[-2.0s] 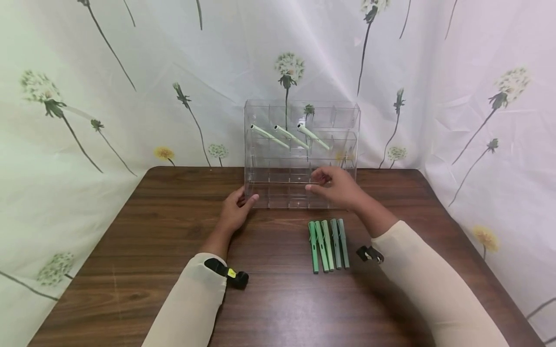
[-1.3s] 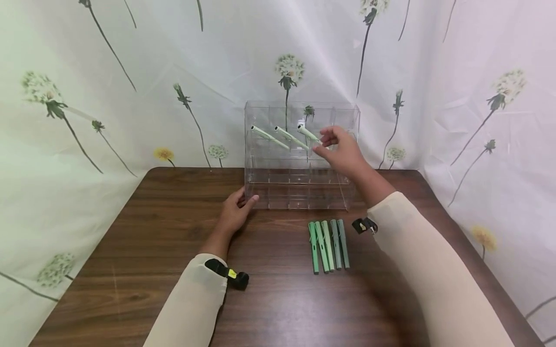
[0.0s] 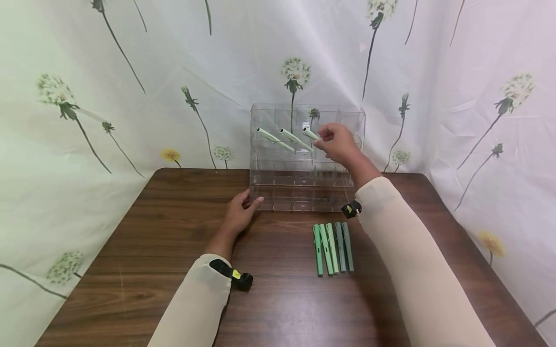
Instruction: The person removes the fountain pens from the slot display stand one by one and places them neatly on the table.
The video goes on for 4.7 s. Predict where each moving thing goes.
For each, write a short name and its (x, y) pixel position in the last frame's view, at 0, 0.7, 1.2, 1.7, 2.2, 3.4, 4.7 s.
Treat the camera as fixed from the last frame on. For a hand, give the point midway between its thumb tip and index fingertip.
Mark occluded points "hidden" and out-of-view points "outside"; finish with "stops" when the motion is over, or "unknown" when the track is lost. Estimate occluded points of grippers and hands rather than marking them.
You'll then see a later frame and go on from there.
pale mint fountain pen: (319, 140) (318, 138) (322, 134) (327, 127) (323, 128) (324, 175) (318, 221)
right hand: (304, 140) (303, 139) (304, 134) (308, 123) (305, 125) (313, 152) (305, 201)

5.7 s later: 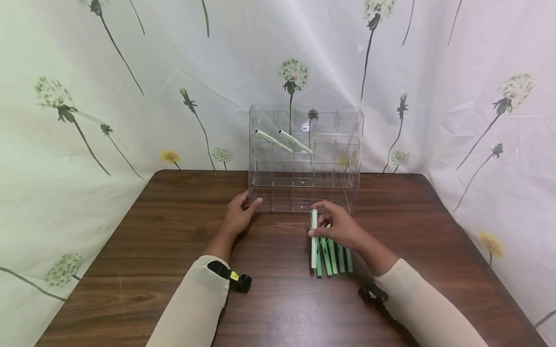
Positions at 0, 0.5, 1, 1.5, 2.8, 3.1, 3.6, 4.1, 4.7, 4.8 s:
pale mint fountain pen: (314, 239) (313, 244) (311, 244) (311, 245) (309, 248) (308, 248) (308, 249) stops
right hand: (299, 220) (297, 226) (296, 227) (295, 227) (294, 229) (293, 229) (293, 230) stops

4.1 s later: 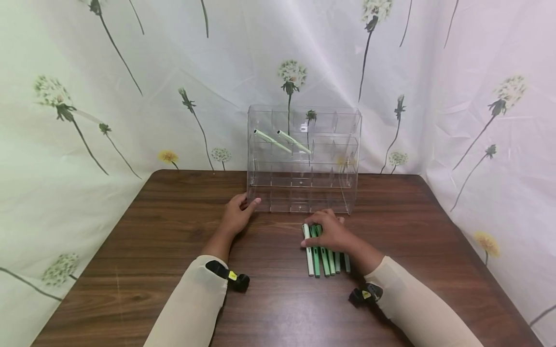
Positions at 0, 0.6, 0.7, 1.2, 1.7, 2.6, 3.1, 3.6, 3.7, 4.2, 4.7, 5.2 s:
right hand: (291, 232) (292, 234) (292, 234) (292, 231) (297, 220) (298, 196) (297, 179) (304, 156) (302, 153) (293, 145) (284, 141) (280, 142)

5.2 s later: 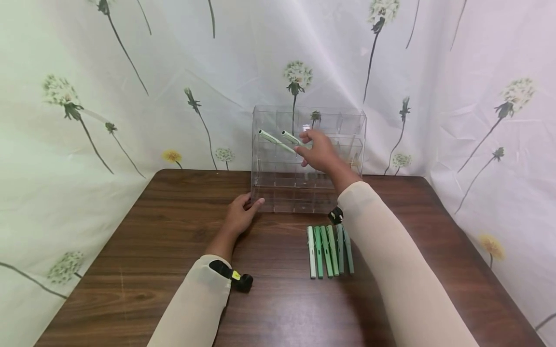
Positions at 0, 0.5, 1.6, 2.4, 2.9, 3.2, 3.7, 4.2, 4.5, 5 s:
pale green fountain pen: (298, 142) (297, 141) (305, 131) (308, 124) (302, 150) (298, 173) (300, 196) (300, 215) (304, 233) (306, 243)
right hand: (285, 142) (282, 142) (288, 131) (291, 123) (287, 148) (284, 154) (283, 177) (284, 196) (286, 215) (290, 225)

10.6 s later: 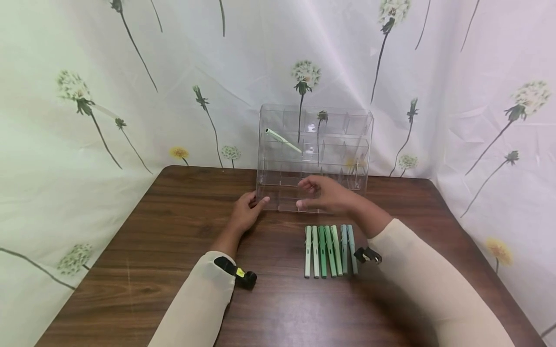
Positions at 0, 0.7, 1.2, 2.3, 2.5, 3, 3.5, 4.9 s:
pale green fountain pen: (284, 141) (284, 141) (284, 141) (283, 141) (283, 141) (284, 138) (284, 126) (295, 164)
right hand: (286, 194) (281, 154) (277, 139) (269, 140) (269, 141) (267, 139) (268, 124) (281, 143)

